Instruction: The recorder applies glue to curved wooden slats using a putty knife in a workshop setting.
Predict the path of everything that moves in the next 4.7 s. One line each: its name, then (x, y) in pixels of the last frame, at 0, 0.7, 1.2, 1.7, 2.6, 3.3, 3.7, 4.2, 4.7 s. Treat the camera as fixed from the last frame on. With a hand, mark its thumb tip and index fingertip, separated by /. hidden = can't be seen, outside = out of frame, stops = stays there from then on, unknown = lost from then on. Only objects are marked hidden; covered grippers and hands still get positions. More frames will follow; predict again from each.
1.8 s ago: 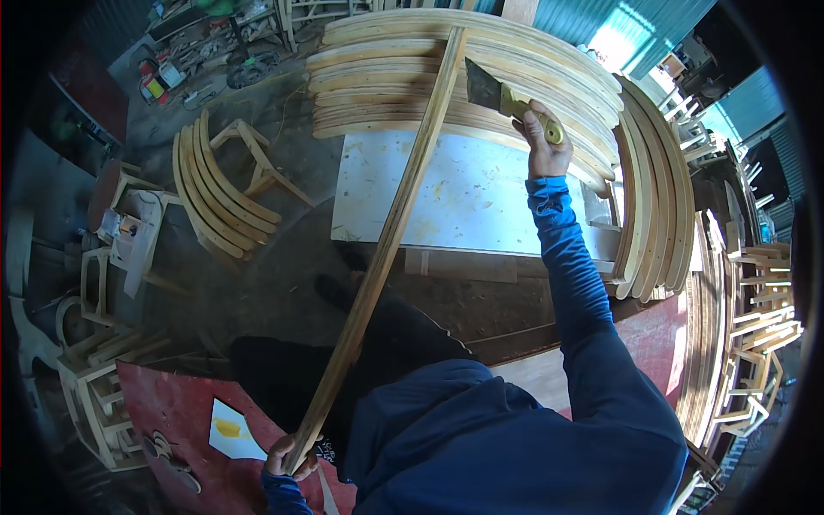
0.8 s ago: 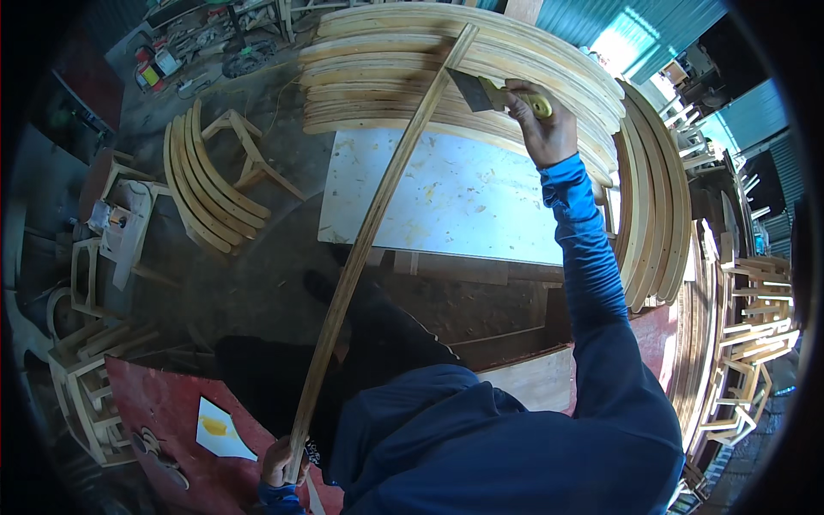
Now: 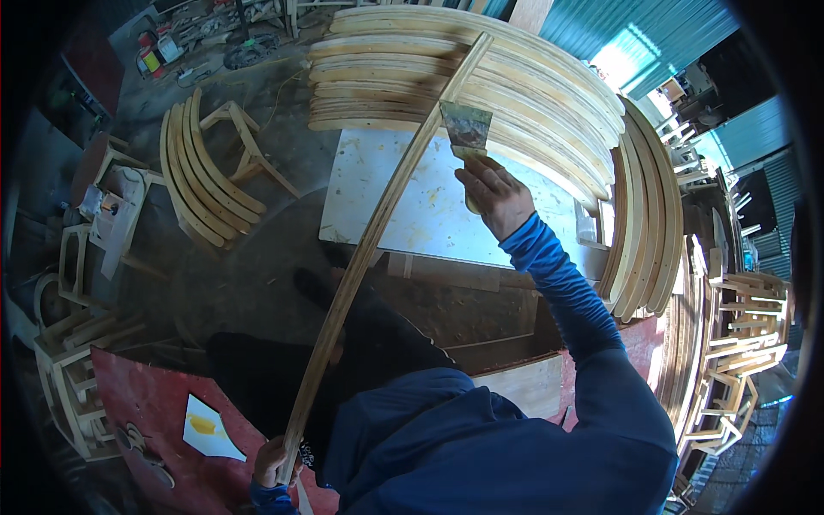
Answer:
curved wooden slat: (368, 242) (363, 242) (360, 244) (358, 248) (358, 265) stops
putty knife with yellow handle: (470, 152) (486, 112) (443, 188) (459, 142) (396, 245) (460, 161) (417, 292) (451, 224) (427, 271)
left hand: (280, 446)/(298, 439) (285, 448)/(298, 438) (287, 448)/(298, 440) (288, 448)/(299, 441) (290, 450)/(303, 444) (298, 452)/(304, 440) (285, 448)/(301, 440) stops
right hand: (476, 190)/(463, 173) (492, 143)/(483, 125) (456, 218)/(443, 197) (481, 127)/(474, 117) (420, 281)/(400, 260) (475, 166)/(473, 150) (437, 310)/(429, 291) (467, 245)/(466, 228) (456, 305)/(436, 289)

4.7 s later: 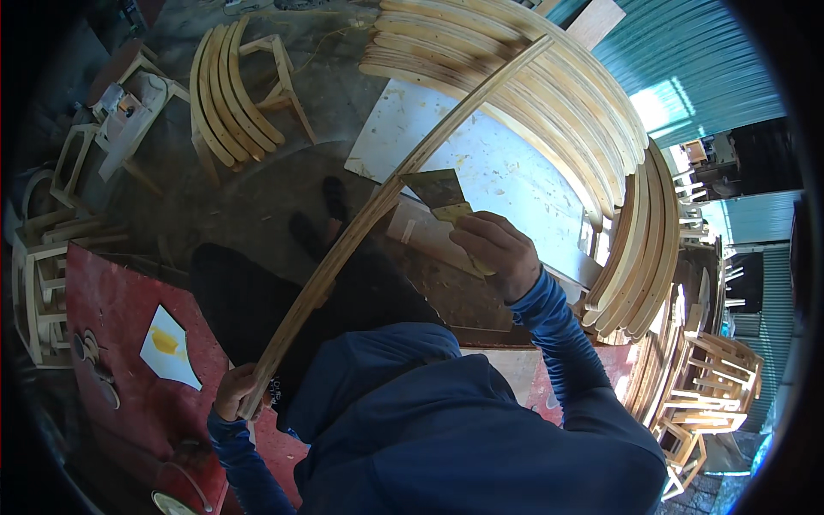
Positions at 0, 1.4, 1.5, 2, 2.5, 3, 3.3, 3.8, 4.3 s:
curved wooden slat: (376, 209) (281, 292) (278, 293) (295, 276) (354, 225) (398, 179) (397, 178) stops
putty knife with yellow handle: (455, 216) (167, 345) (169, 345) (147, 319) (311, 111) (589, 84) (565, 78) (554, 87) (572, 66)
left hand: (251, 376)/(269, 371) (271, 351)/(290, 356) (270, 351)/(289, 358) (274, 350)/(291, 359) (266, 369)/(279, 364) (237, 364)/(259, 365) (236, 363)/(261, 359) (236, 362)/(255, 361) (238, 357)/(257, 352)
right hand: (471, 258)/(460, 233) (179, 335)/(171, 348) (180, 334)/(173, 348) (138, 297)/(135, 295) (374, 89)/(360, 77) (589, 106)/(593, 95) (563, 104)/(563, 88) (551, 120)/(546, 99) (572, 86)/(567, 68)

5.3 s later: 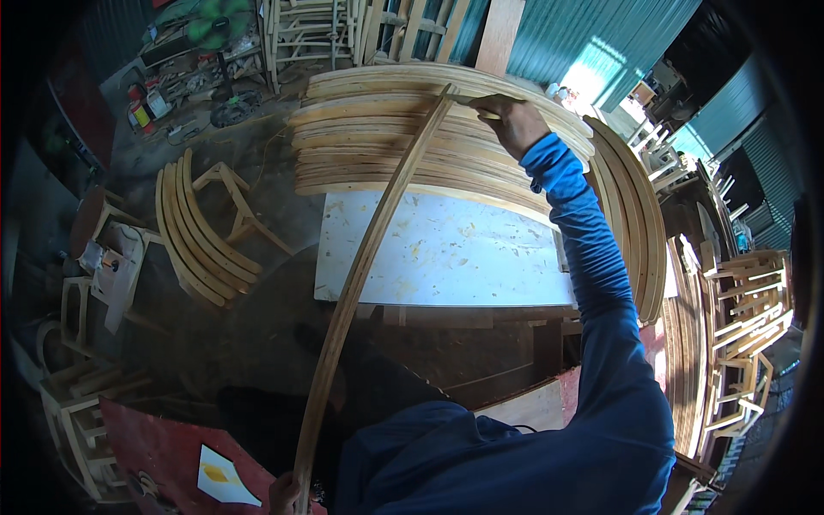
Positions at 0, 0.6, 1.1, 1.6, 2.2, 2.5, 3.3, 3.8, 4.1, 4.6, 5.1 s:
putty knife with yellow handle: (479, 108) (463, 144) (458, 143) (462, 131) (461, 127) (445, 168) (446, 162) (496, 95) (470, 133) (466, 171) (481, 109)
left hand: (297, 481)/(302, 473) (297, 479)/(305, 472) (290, 480)/(300, 473) (293, 478)/(301, 473) (292, 476)/(302, 472) (293, 478)/(302, 473) (294, 477)/(303, 471) (300, 477)/(304, 470) (294, 477)/(304, 471) (279, 475)/(303, 471) (279, 476)/(304, 471)
right hand: (483, 118)/(477, 105) (472, 166)/(465, 149) (464, 166)/(454, 148) (470, 163)/(461, 144) (464, 152)/(459, 137) (455, 179)/(449, 161) (449, 178)/(439, 160) (517, 73)/(513, 77) (490, 114)/(486, 116) (469, 179)/(468, 163) (492, 133)/(484, 116)

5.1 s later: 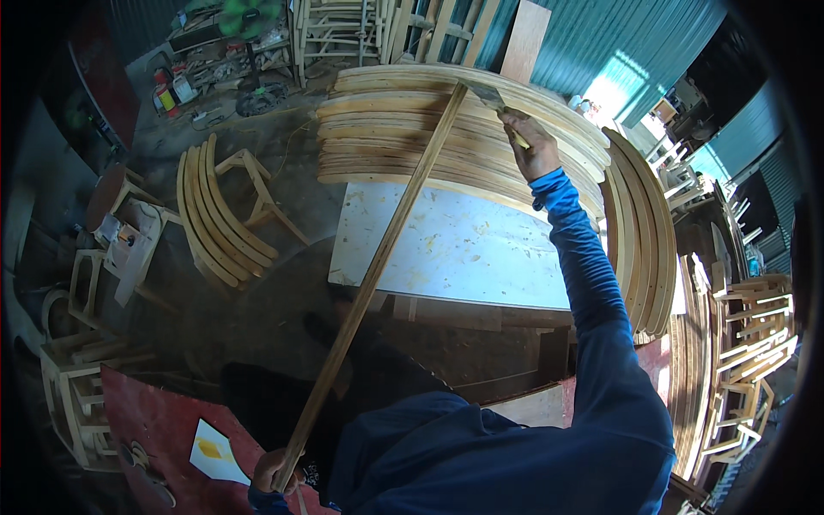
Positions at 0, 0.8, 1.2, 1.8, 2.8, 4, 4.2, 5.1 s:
curved wooden slat: (371, 277) (369, 277) (367, 278) (370, 258) (361, 303) (346, 345) (339, 351) (335, 251)
putty knife with yellow handle: (500, 109) (500, 108) (484, 107) (460, 133) (437, 172) (425, 299) (428, 290) (484, 257)
left hand: (275, 455)/(300, 453) (280, 457)/(300, 453) (283, 458)/(300, 455) (283, 455)/(305, 453) (277, 448)/(302, 452) (286, 445)/(311, 443) (289, 443)/(312, 451) (325, 465)/(307, 443)
right hand: (509, 133)/(502, 117) (506, 134)/(496, 116) (487, 133)/(478, 114) (459, 159)/(452, 140) (439, 199)/(431, 184) (458, 276)/(447, 272) (466, 262)/(453, 268) (526, 234)/(515, 243)

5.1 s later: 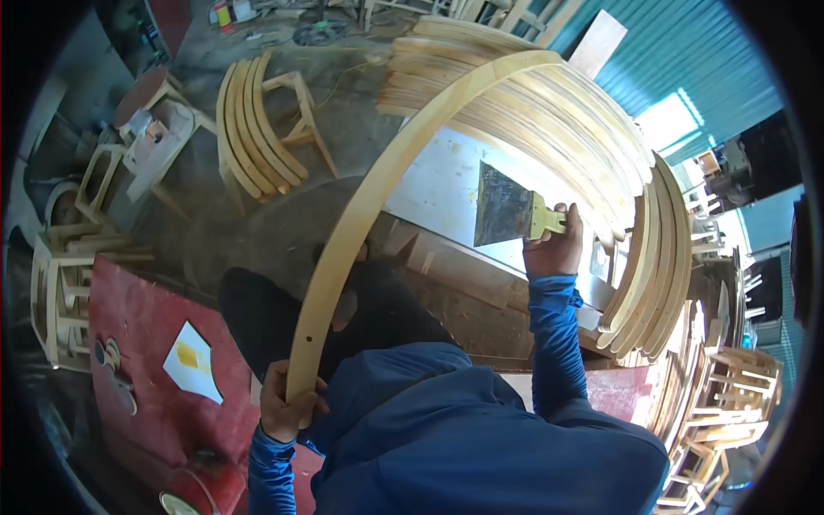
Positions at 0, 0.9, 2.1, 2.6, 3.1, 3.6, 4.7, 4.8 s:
curved wooden slat: (390, 167) (433, 146) (397, 173) (372, 181) (397, 170) (412, 154) (352, 102) (313, 78)
putty knife with yellow handle: (530, 215) (524, 221) (440, 168) (431, 149) (429, 167) (402, 211) (356, 167) (307, 177)
left hand: (316, 390)/(301, 363) (347, 271)/(334, 252) (314, 269)/(295, 250) (315, 281)/(285, 269) (316, 286)/(295, 271) (343, 256)/(333, 229) (228, 348)/(216, 334) (224, 335)/(207, 326)
right hand: (574, 206)/(562, 210) (564, 210)/(550, 215) (421, 176)/(411, 150) (413, 162)/(397, 135) (414, 176)/(398, 152) (394, 206)/(387, 186) (345, 182)/(341, 135) (305, 192)/(299, 137)

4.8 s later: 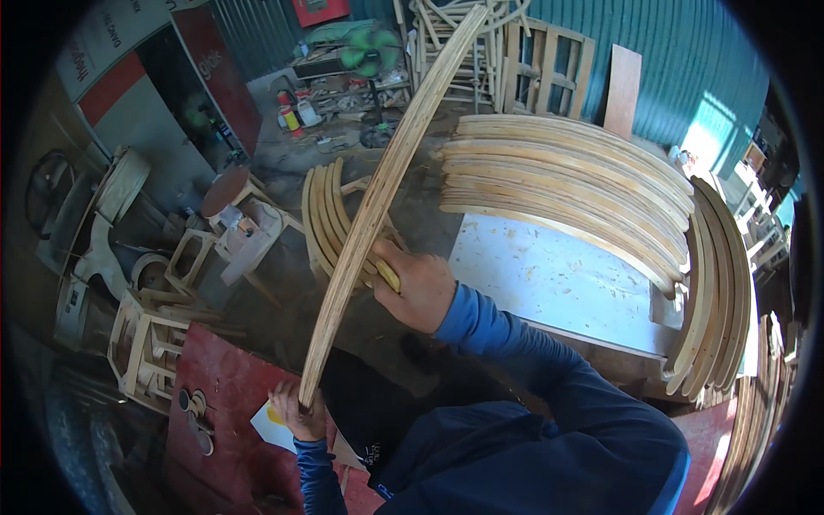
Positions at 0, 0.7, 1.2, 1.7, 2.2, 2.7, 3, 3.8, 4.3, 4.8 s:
curved wooden slat: (380, 197) (347, 136) (369, 138) (388, 153) (384, 233) (303, 325) (267, 356) (225, 380) (208, 405) (152, 432)
putty knife with yellow handle: (382, 272) (393, 261) (441, 258) (535, 162) (549, 147) (482, 236) (393, 287) (296, 361) (308, 333) (294, 335)
left hand: (316, 391)/(302, 381) (300, 352)/(280, 346) (305, 346)/(289, 340) (294, 328)/(277, 323) (279, 327)/(263, 319) (234, 357)/(223, 348) (214, 387)/(202, 379) (267, 382)/(264, 348) (235, 424)/(233, 401) (159, 443)/(153, 425)
right hand: (382, 282)/(374, 245) (393, 275)/(383, 245) (437, 271)/(431, 245) (555, 107)/(541, 67) (501, 189)/(492, 135) (447, 246)/(438, 225) (377, 293)/(358, 280) (287, 373)/(280, 355) (283, 299)/(285, 299) (291, 301)/(293, 304)

